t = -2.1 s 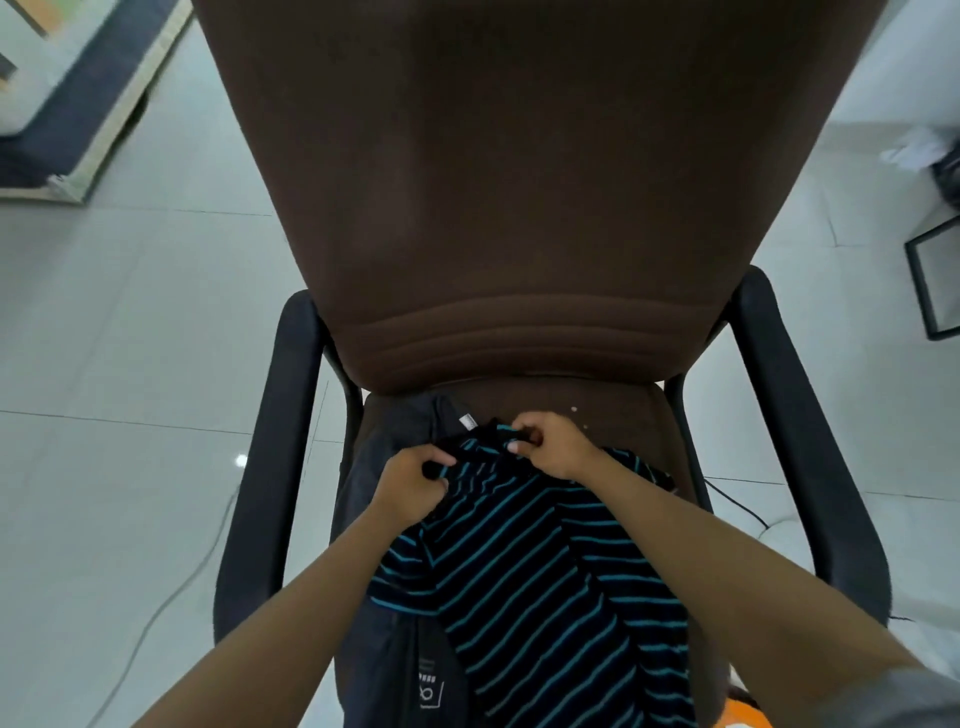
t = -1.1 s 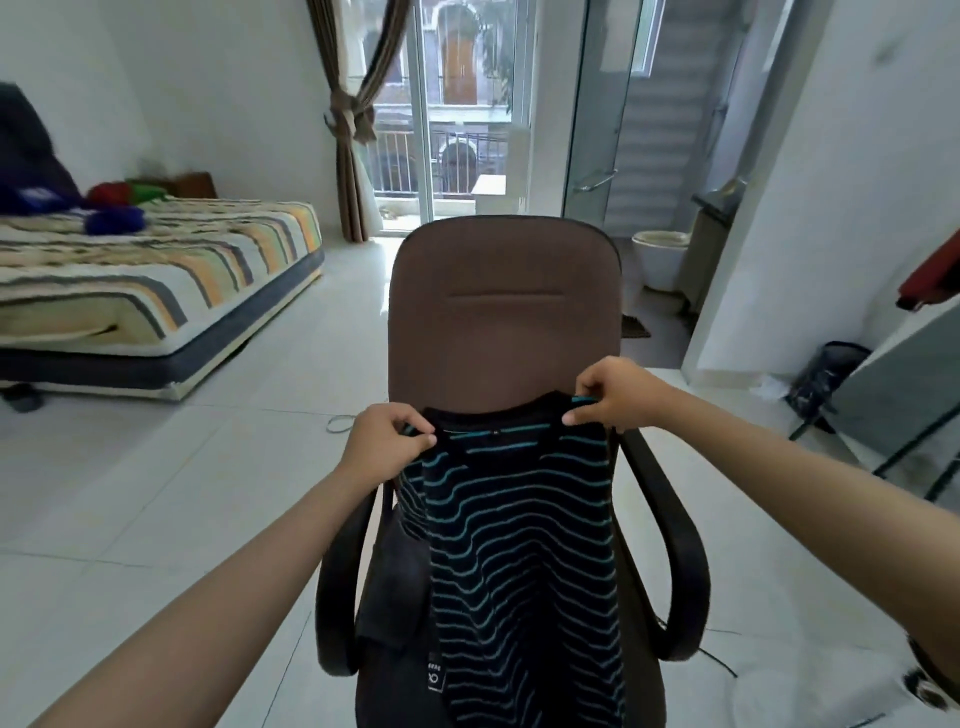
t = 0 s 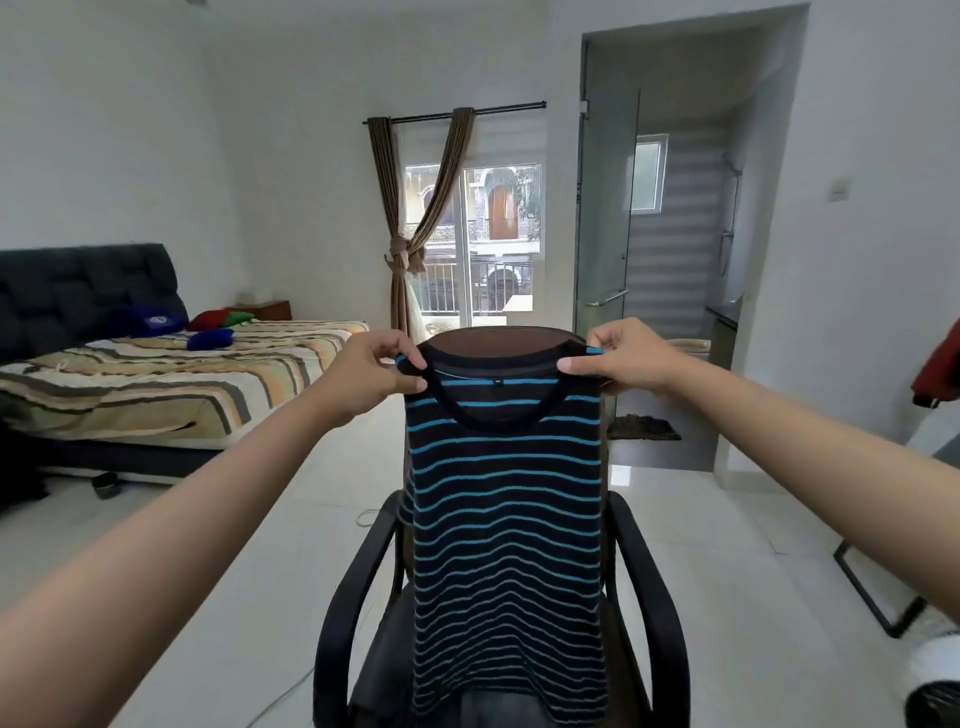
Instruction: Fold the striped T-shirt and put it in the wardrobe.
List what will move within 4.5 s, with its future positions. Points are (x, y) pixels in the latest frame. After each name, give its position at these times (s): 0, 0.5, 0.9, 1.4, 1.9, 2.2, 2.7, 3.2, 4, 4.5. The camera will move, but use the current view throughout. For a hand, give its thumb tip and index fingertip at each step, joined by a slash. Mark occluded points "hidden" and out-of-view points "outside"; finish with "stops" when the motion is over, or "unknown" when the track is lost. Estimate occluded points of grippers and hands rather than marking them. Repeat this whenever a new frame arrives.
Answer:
black and blue striped T-shirt: (506, 533) (520, 553) (536, 565) (514, 562) (519, 570) (519, 557) (505, 465) (502, 436) outside (515, 726)
left hand: (422, 387)/(419, 373) (441, 394)/(437, 379) (443, 394)/(415, 373) (429, 393)/(442, 372) (430, 388)/(451, 373) (440, 395)/(457, 384) (461, 359)/(473, 351) (469, 380)/(480, 373) outside (470, 694)/(482, 683)
right hand: (558, 365)/(600, 361) (559, 383)/(592, 367) (565, 387)/(590, 364) (573, 391)/(564, 368) (567, 375)/(557, 364) (560, 383)/(553, 377) (544, 354)/(540, 347) (545, 377)/(541, 372) outside (569, 705)/(565, 694)

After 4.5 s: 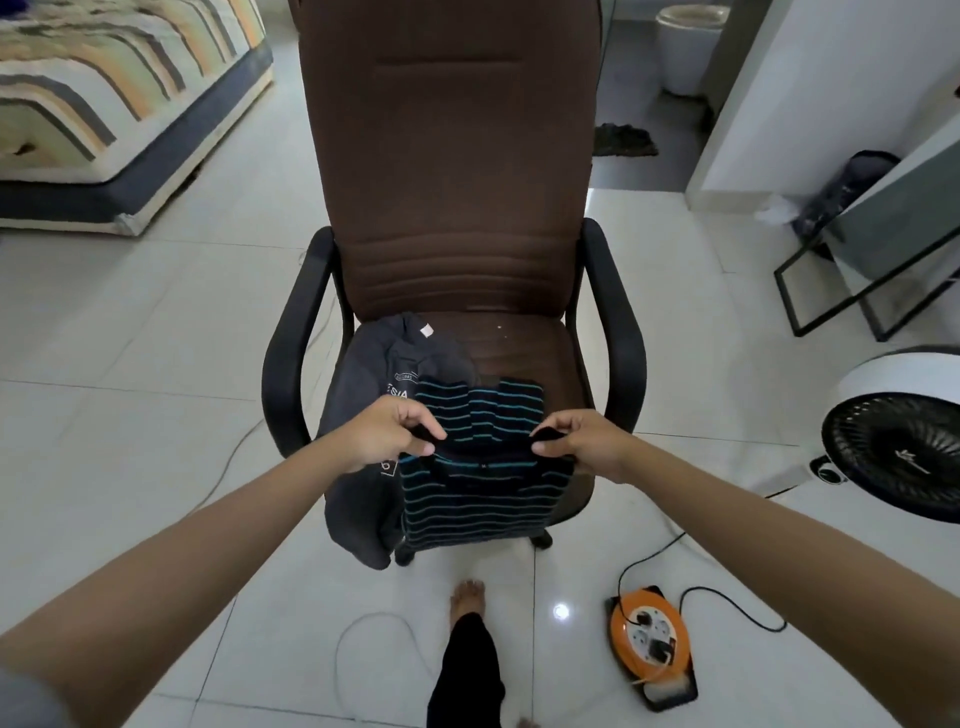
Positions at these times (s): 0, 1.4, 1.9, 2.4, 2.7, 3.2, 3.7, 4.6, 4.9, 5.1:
black and blue striped T-shirt: (477, 473) (470, 433) (472, 429) (443, 400) (310, 451) outside hidden hidden hidden hidden
left hand: (428, 451)/(440, 441) (437, 425)/(435, 415) (429, 420)/(434, 405) (376, 416)/(377, 385) (203, 474)/(167, 413) unknown
right hand: (533, 450)/(529, 442) (508, 420)/(521, 394) (512, 410)/(509, 385) (484, 363)/(472, 323) (357, 351)/(329, 289) outside unknown

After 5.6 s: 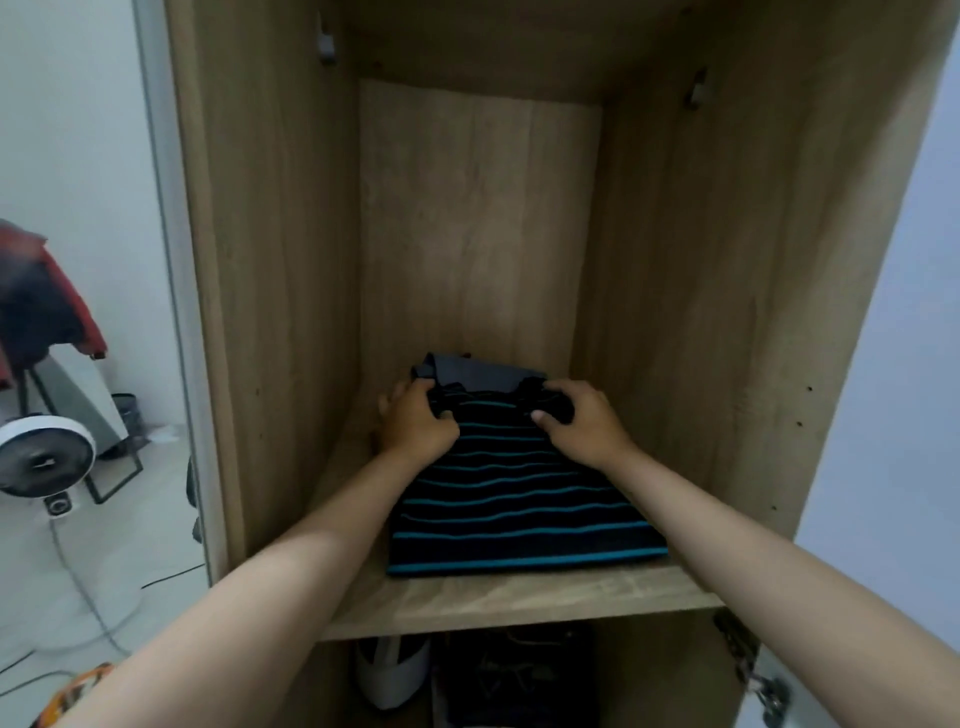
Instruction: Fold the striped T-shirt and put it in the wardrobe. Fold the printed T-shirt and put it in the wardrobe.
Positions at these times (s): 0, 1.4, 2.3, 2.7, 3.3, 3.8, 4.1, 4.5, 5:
black and blue striped T-shirt: (514, 488) (572, 715) hidden hidden hidden hidden hidden hidden hidden

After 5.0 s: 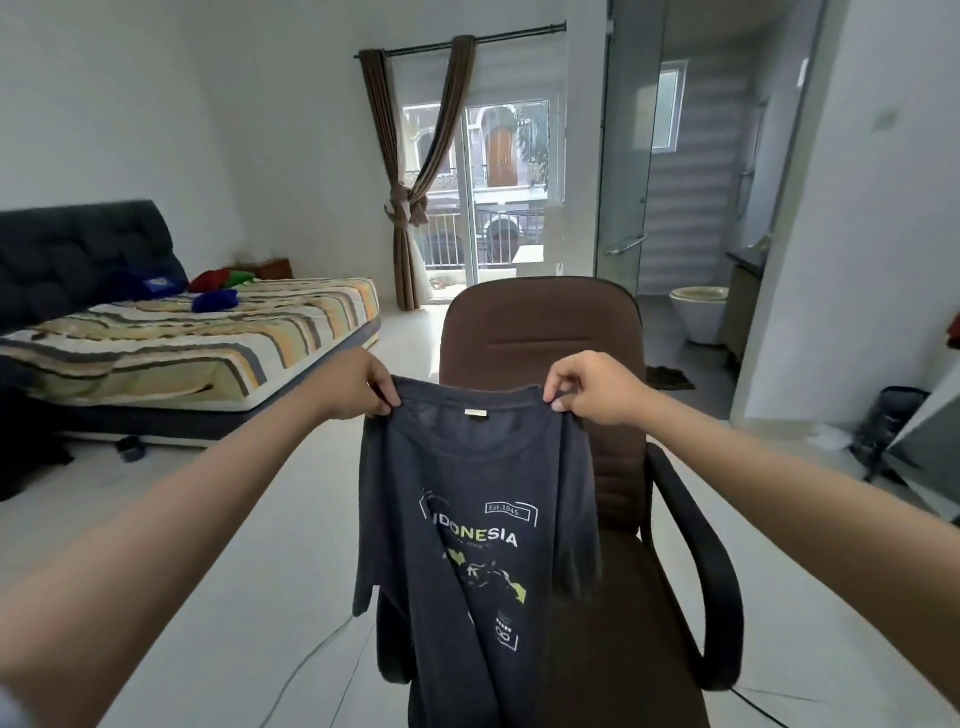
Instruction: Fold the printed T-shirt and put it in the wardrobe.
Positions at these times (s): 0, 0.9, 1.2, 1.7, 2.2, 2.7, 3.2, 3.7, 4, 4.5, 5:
dark gray Indonesia print T-shirt: (477, 555) (529, 458) (535, 458) (553, 447) (547, 460) (553, 492) (526, 508) (521, 487) (538, 453) (564, 386) (575, 370)
left hand: (386, 410)/(401, 407) (427, 301)/(446, 301) (428, 294)/(443, 288) (464, 287)/(467, 273) (455, 301)/(454, 288) (453, 311)/(447, 296) (446, 332)/(431, 311) (446, 310)/(458, 289) (470, 298)/(486, 283) (505, 282)/(516, 270) (514, 301)/(526, 290)
right hand: (557, 410)/(549, 405) (660, 292)/(642, 300) (655, 288)/(626, 293) (669, 273)/(633, 289) (621, 296)/(642, 282) (636, 298)/(630, 274) (629, 318)/(631, 300) (615, 298)/(608, 275) (612, 292)/(608, 274) (606, 277)/(604, 262) (609, 296)/(606, 281)

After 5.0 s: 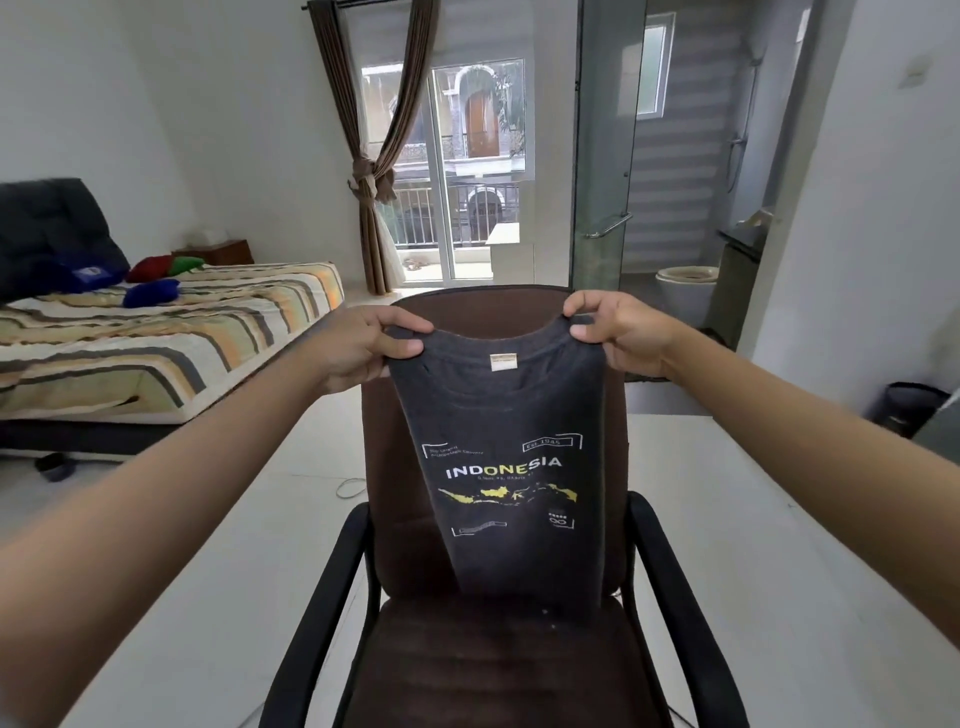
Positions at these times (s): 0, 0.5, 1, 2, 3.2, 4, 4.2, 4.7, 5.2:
dark gray Indonesia print T-shirt: (510, 473) outside outside outside outside outside outside stops
left hand: (419, 351)/(435, 336) (337, 723)/(352, 726) outside (443, 693)/(448, 677) (454, 720)/(448, 708) (445, 699)/(436, 686) (443, 696)/(445, 673) outside outside
right hand: (568, 339)/(563, 319) (560, 694)/(545, 678) outside (563, 723)/(562, 713) outside outside outside/(580, 719) outside outside

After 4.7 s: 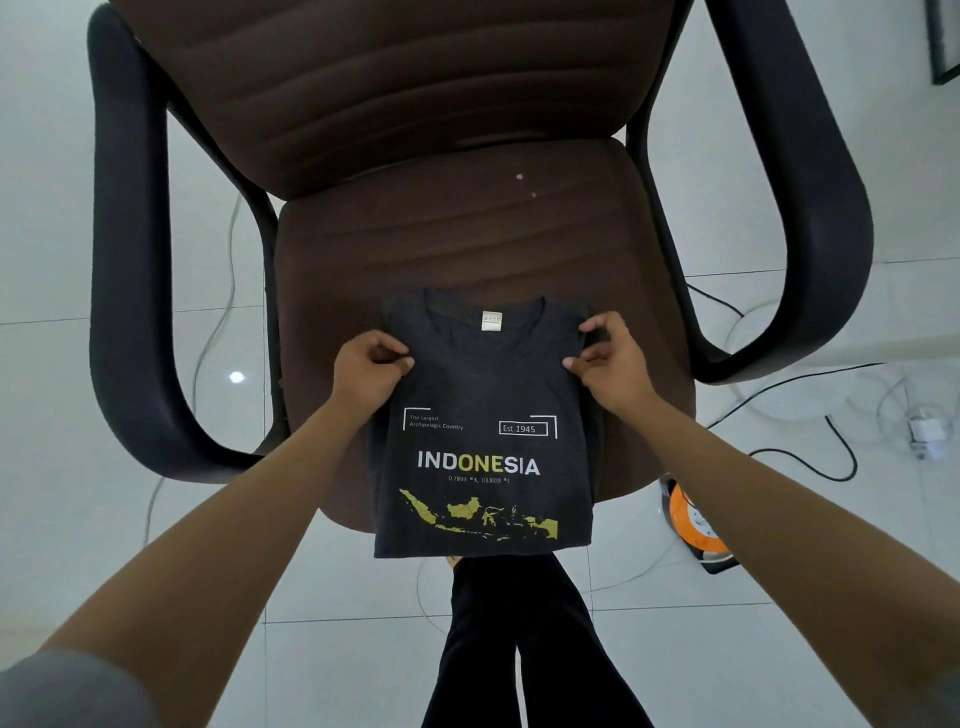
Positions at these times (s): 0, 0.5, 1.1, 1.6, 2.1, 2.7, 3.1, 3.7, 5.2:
dark gray Indonesia print T-shirt: (483, 431) (483, 431) (485, 432) (484, 433) (485, 434) (483, 434) (477, 456) hidden hidden
left hand: (413, 365)/(405, 353) (411, 425)/(409, 402) (404, 473)/(405, 469) (403, 522)/(402, 517) (407, 365)/(404, 336) (411, 379)/(401, 364) (385, 410)/(389, 382) unknown
right hand: (566, 362)/(583, 335) (561, 416)/(585, 402) (561, 458)/(572, 447) (558, 495)/(570, 484) (561, 348)/(572, 325) (547, 379)/(571, 336) (545, 395)/(545, 347) unknown

